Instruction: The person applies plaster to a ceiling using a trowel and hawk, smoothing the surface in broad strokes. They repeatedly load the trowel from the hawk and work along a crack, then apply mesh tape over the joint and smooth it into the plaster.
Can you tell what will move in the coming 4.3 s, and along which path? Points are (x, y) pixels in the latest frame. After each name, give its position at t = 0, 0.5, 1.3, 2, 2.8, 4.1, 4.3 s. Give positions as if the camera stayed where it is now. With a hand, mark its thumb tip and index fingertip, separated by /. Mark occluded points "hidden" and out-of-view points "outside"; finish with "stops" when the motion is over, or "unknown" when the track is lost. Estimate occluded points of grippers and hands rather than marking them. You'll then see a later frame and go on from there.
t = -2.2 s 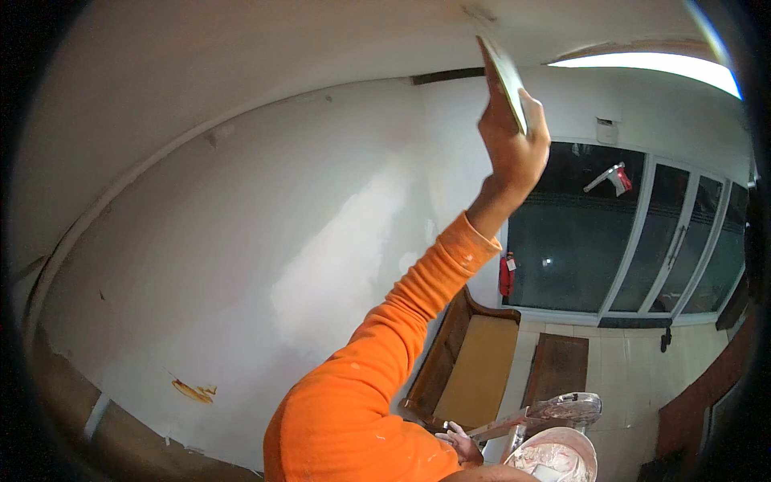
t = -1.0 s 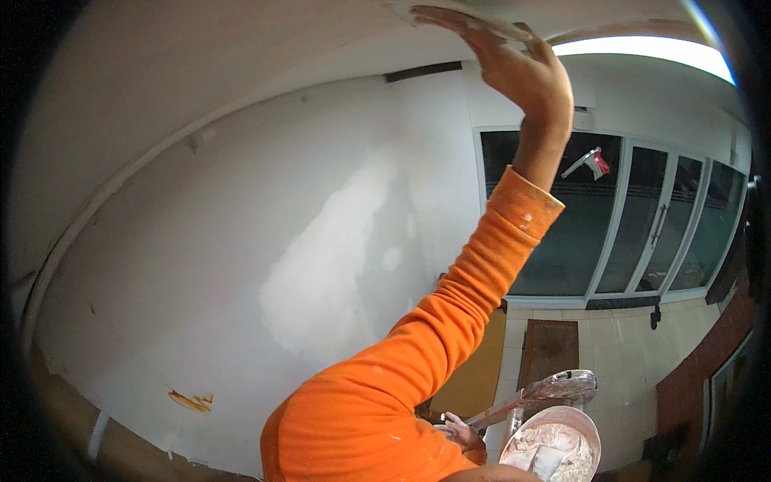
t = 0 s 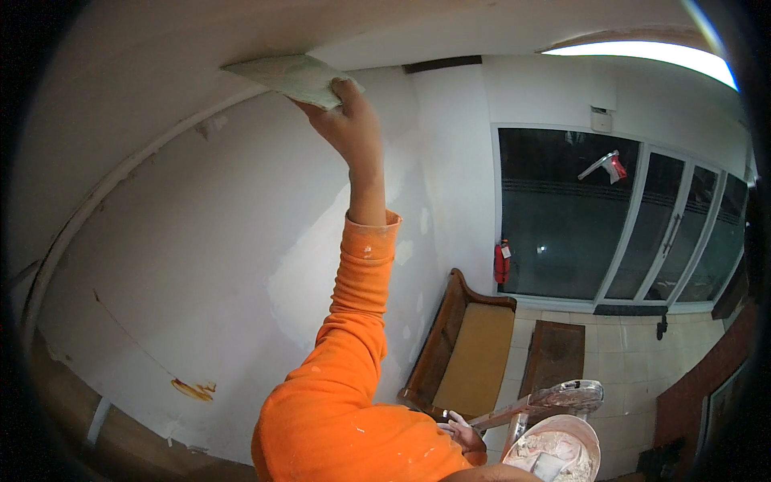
green plastic plaster spreader: (295, 77) (358, 41) (580, 56) (320, 75) (484, 44) (393, 44) (475, 30)
left hand: (340, 80)/(291, 77) (425, 54)/(340, 43) (595, 95)/(559, 41) (353, 80)/(315, 78) (528, 68)/(463, 35) (445, 65)/(386, 45) (519, 55)/(450, 19)

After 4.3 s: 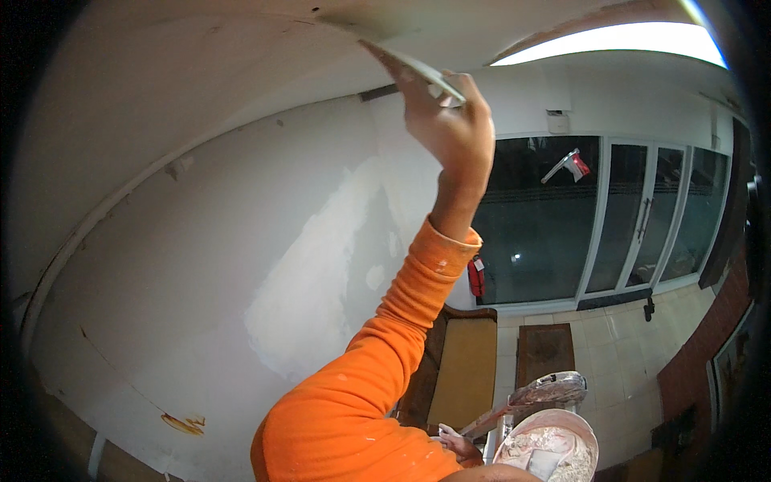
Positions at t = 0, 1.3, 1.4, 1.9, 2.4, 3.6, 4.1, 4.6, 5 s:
green plastic plaster spreader: (404, 58) (307, 88) (333, 75) (509, 59) (321, 164) (437, 154) (185, 169) (134, 15) outside
left hand: (449, 74)/(377, 52) (354, 96)/(319, 87) (385, 89)/(352, 78) (527, 97)/(496, 54) (372, 174)/(351, 162) (489, 216)/(486, 184) (290, 143)/(225, 136) (385, 36)/(275, 11) (560, 104)/(509, 31)

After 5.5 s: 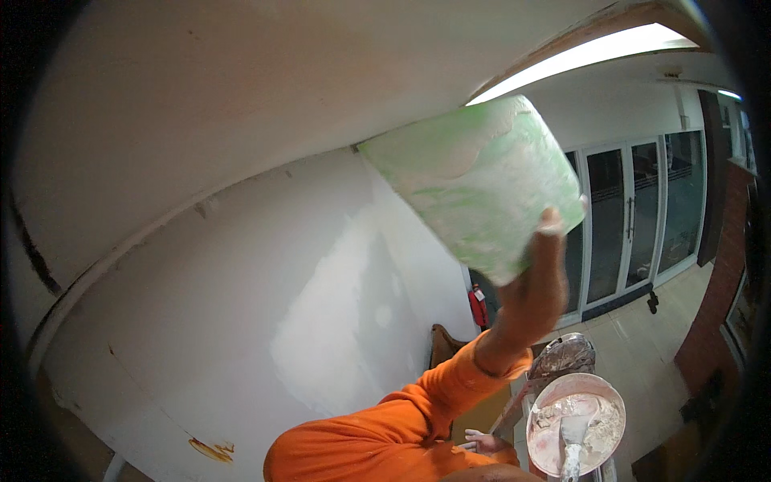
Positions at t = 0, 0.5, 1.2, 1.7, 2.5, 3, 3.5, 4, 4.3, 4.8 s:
green plastic plaster spreader: (482, 181) (418, 261) (498, 318) (544, 244) (435, 99) (386, 83) (357, 71) (376, 99) (373, 94) (323, 71)
left hand: (539, 231)/(535, 204) (398, 284)/(397, 269) (484, 372)/(494, 354) (505, 308)/(512, 289) (561, 381)/(570, 400) (552, 381)/(569, 395) (554, 382)/(569, 395) (553, 380)/(569, 391) stops
right hand: (467, 436)/(465, 433) (446, 392)/(445, 380) (489, 359)/(487, 342) (550, 268)/(540, 235) (455, 117)/(429, 107) (410, 108)/(393, 97) (389, 97)/(358, 86) (405, 126)/(376, 113) (396, 114)/(374, 101) (349, 103)/(318, 86)

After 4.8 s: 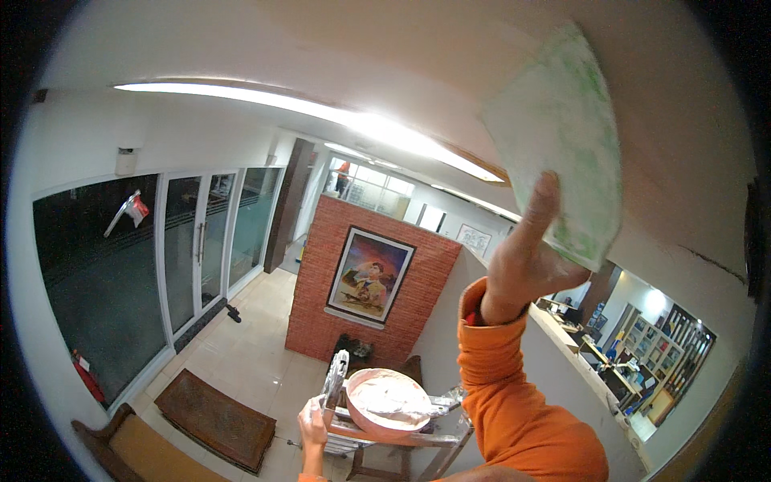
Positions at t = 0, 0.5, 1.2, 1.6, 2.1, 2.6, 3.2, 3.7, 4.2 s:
green plastic plaster spreader: (559, 145) (637, 255) (624, 233) (449, 139) (596, 182) (620, 260) (587, 155) (403, 109) (532, 139)
right hand: (542, 178)/(568, 170) (614, 266)/(643, 275) (618, 246)/(639, 255) (430, 178)/(465, 146) (576, 206)/(603, 198) (602, 275)/(617, 276) (570, 186)/(590, 180) (384, 148)/(415, 122) (506, 169)/(546, 154)

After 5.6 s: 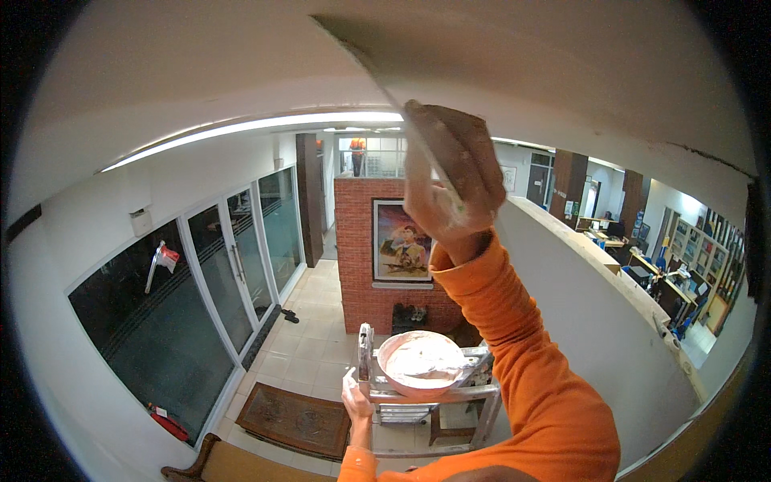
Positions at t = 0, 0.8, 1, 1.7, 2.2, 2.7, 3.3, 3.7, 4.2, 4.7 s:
green plastic plaster spreader: (392, 102) (525, 186) (441, 106) (333, 125) (488, 113) (622, 143) (618, 201) (656, 152) (699, 189) (637, 186)
right hand: (387, 164)/(406, 121) (511, 202)/(542, 184) (443, 147)/(463, 127) (346, 178)/(353, 140) (466, 140)/(505, 117) (612, 168)/(638, 168) (599, 203)/(618, 198) (651, 173)/(666, 170) (692, 203)/(701, 205) (633, 200)/(650, 195)

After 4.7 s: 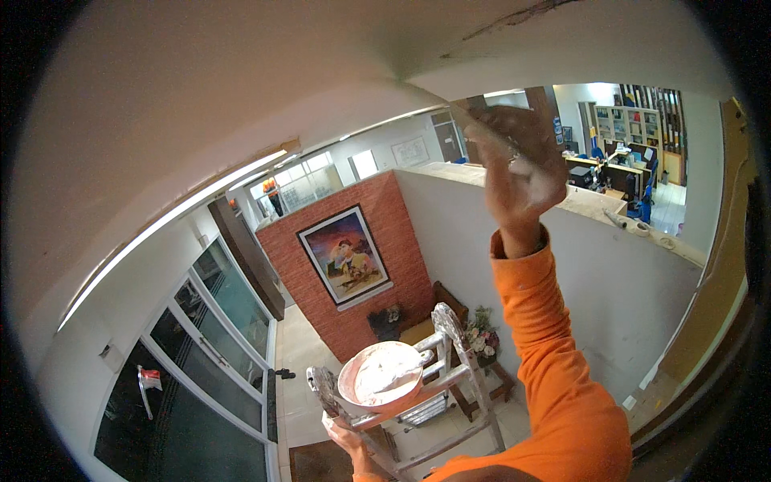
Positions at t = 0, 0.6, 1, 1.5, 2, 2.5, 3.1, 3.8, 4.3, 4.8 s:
green plastic plaster spreader: (464, 117) (639, 81) (464, 136) (566, 116) (733, 190) (442, 283) (388, 315) (620, 154) (624, 65) (483, 236)
left hand: (327, 423)/(325, 411) (324, 425)/(322, 413) (325, 424)/(323, 412) (331, 423)/(327, 410) (332, 427)/(330, 414) (332, 428)/(327, 416) (330, 430)/(326, 420) (332, 348)/(328, 336) (340, 344)/(337, 333) (313, 371)/(312, 365)
right hand: (469, 136)/(487, 118) (618, 101)/(640, 97) (505, 169)/(509, 143) (553, 121)/(554, 97) (719, 218)/(734, 206) (457, 308)/(454, 309) (405, 320)/(401, 315) (622, 162)/(632, 140) (627, 101)/(644, 69) (499, 247)/(502, 228)

